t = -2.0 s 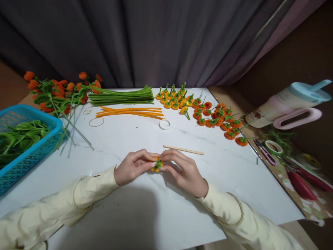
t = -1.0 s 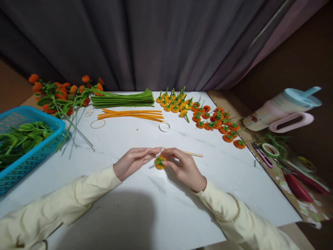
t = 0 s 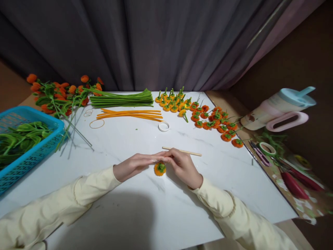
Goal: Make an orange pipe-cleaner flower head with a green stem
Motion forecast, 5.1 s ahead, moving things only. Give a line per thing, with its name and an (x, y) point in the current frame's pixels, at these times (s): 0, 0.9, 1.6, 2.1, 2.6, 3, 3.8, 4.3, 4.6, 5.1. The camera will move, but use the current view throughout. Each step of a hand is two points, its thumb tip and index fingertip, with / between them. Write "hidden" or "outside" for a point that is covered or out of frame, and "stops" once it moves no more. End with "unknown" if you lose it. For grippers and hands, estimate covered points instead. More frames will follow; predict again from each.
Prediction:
orange pipe-cleaner flower head with green stem: (160, 168) (160, 169) (157, 165) (156, 166) (157, 158) (156, 159) (158, 161) (158, 162) (157, 158) (156, 157)
left hand: (155, 162)/(167, 159) (157, 175)/(167, 163) (158, 173)/(165, 157) (158, 171)/(164, 159) (156, 163)/(157, 157) (155, 158)/(155, 161) (154, 163)/(154, 156) (154, 164)/(155, 157) (154, 159)/(154, 153) (155, 162)/(158, 148)
right hand: (165, 156)/(162, 161) (159, 178)/(167, 171) (164, 167)/(163, 169) (166, 166)/(163, 170) (161, 164)/(162, 166) (159, 169)/(159, 150) (159, 168)/(157, 157) (157, 170)/(157, 159) (157, 166)/(159, 148) (167, 158)/(161, 158)

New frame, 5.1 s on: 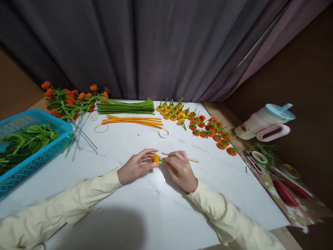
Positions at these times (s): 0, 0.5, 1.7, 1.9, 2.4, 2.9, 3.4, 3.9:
orange pipe-cleaner flower head with green stem: (157, 160) (155, 160) (167, 155) (176, 129) (186, 115) (191, 113) (195, 112) hidden
left hand: (156, 164)/(158, 153) (156, 158)/(160, 157) (149, 148)/(154, 156) (150, 148)/(155, 157) (151, 149)/(154, 162) (152, 149)/(154, 162) (175, 129)/(176, 128) (187, 119)/(186, 122)
right hand: (167, 162)/(162, 162) (165, 165)/(160, 162) (180, 150)/(177, 154) (182, 124)/(183, 130) (189, 119)/(192, 117) unknown

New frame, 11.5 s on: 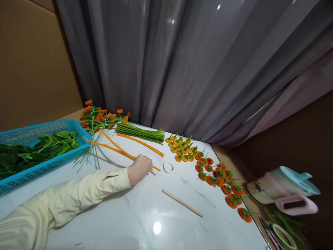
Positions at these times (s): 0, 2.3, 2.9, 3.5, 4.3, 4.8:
small bunch of orange pipe cleaners: (124, 153) (113, 227) (110, 216) (133, 198) stops
large tan rubber band: hidden (114, 143) (158, 167) (170, 197) (164, 201) (165, 195)
left hand: (146, 167)/(147, 169) (150, 242)/(150, 224) (142, 214)/(140, 236) (168, 198)/(166, 198) (161, 193)/(166, 187) (164, 195)/(167, 191)

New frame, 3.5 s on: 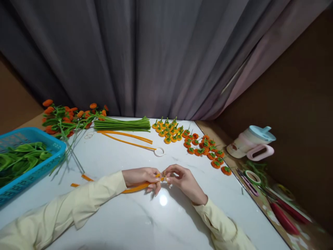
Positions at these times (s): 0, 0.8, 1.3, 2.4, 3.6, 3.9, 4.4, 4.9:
large tan rubber band: (164, 178) (159, 183) (159, 178) hidden hidden hidden (156, 163) (153, 165)
small white tape ring: (159, 151) (159, 151) (159, 151) (157, 149) (158, 163) stops
left hand: (162, 179)/(161, 179) (155, 177)/(159, 170) (158, 178)/(160, 173) (152, 178)/(159, 171) (156, 163)/(158, 163) (154, 160)/(156, 160) (154, 155)/(155, 161) (155, 154)/(155, 163)
right hand: (165, 178)/(166, 174) (161, 185)/(161, 187) (164, 184)/(154, 179) (157, 152)/(157, 150) (159, 171)/(156, 158) (155, 170)/(153, 158) (156, 172)/(154, 152) (154, 174)/(153, 152)

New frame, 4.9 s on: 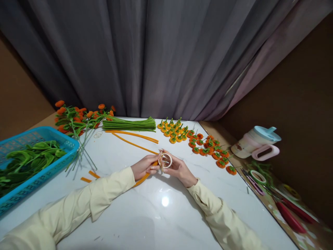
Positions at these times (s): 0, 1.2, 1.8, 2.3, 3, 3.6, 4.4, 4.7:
small bunch of orange pipe cleaners: (137, 183) (137, 182) (137, 179) (137, 176) (138, 177) (135, 178) (136, 181) (135, 182)
large tan rubber band: (162, 163) (163, 159) (162, 158) (158, 153) (159, 149) (163, 155) (168, 162) (168, 165)
small white tape ring: (165, 160) (165, 159) (163, 155) (158, 149) (157, 148) (165, 152) (167, 164) (166, 165)
thin wooden stick: (190, 178) (190, 178) (190, 178) (190, 178) (190, 178) (175, 179) (172, 177) (193, 173)
left hand: (164, 153)/(163, 161) (164, 156)/(161, 160) (161, 155)/(158, 158) (157, 150)/(155, 152) (159, 149)/(159, 150) (163, 154)/(164, 155) (166, 162)/(167, 162) (166, 160)/(163, 168)
right hand: (164, 171)/(161, 150) (163, 168)/(163, 148) (163, 165)/(159, 158) (161, 175)/(155, 169) (169, 159)/(165, 146) (171, 155)/(166, 151) (164, 168)/(164, 159) (162, 171)/(163, 159)

